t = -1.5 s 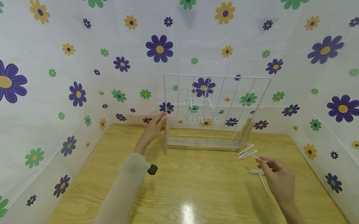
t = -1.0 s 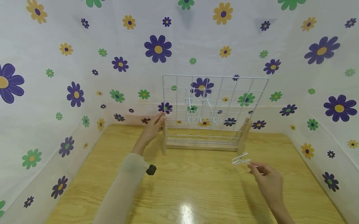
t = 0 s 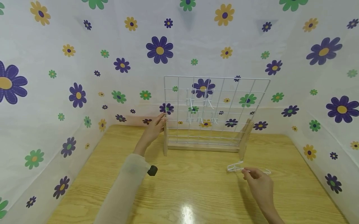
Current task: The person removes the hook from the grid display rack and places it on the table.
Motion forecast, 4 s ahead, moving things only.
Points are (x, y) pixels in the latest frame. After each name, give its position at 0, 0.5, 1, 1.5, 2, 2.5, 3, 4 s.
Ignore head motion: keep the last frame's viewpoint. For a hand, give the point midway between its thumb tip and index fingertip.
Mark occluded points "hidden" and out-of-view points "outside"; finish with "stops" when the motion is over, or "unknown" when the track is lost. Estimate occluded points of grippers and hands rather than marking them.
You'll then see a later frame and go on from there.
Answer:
right hand: (242, 169) (241, 170) (241, 173) (242, 178) (242, 186) (240, 189) (240, 189) (241, 177)

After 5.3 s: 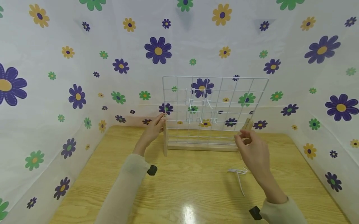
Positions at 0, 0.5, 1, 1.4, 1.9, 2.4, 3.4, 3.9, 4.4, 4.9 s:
white wire hook: (208, 102) (208, 102) (208, 102) (208, 102) (207, 103) (207, 101) (208, 94) (213, 99) (220, 107) (224, 116)
right hand: (236, 134) (230, 124) (221, 116) (214, 112) (207, 107) (208, 106) (213, 100) (221, 105) (226, 113) (232, 122)

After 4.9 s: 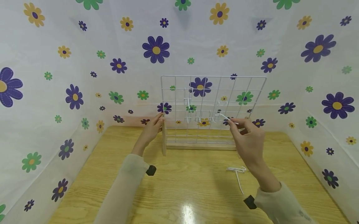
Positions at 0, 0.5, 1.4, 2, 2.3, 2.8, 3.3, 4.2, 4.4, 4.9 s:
white wire hook: (222, 115) (227, 125) (226, 144) (221, 156) (218, 160) (214, 165) (213, 167) (213, 168) stops
right hand: (230, 121) (233, 131) (231, 148) (225, 160) (223, 163) (218, 167) (217, 168) (215, 173) (216, 175) (216, 180)

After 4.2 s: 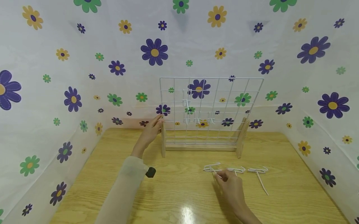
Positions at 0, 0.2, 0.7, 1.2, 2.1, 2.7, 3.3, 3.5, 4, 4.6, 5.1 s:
right hand: (215, 173) (215, 176) (216, 181) (216, 184) (216, 182) (214, 158) (205, 133) (203, 125) (191, 113) (187, 107) (189, 104)

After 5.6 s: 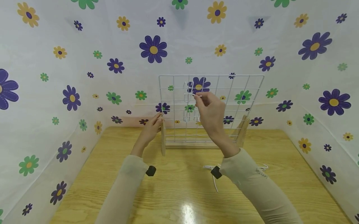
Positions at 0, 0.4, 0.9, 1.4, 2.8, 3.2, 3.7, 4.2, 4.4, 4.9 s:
white wire hook: (189, 93) (191, 91) (194, 95) (201, 101) (209, 133) (207, 141) (205, 150) (200, 158) (198, 159) (193, 165)
right hand: (196, 96) (199, 95) (203, 100) (210, 106) (216, 138) (214, 146) (210, 154) (205, 161) (202, 163) (196, 167)

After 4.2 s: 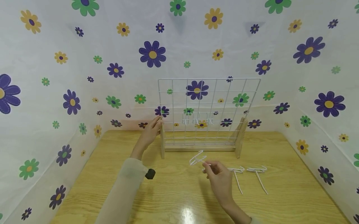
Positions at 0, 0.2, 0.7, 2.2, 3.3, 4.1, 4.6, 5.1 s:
white wire hook: (199, 160) (197, 162) (193, 167) (189, 171) stops
right hand: (204, 163) (201, 165) (196, 169) (190, 179) (189, 187) (189, 191) (189, 191) (190, 188)

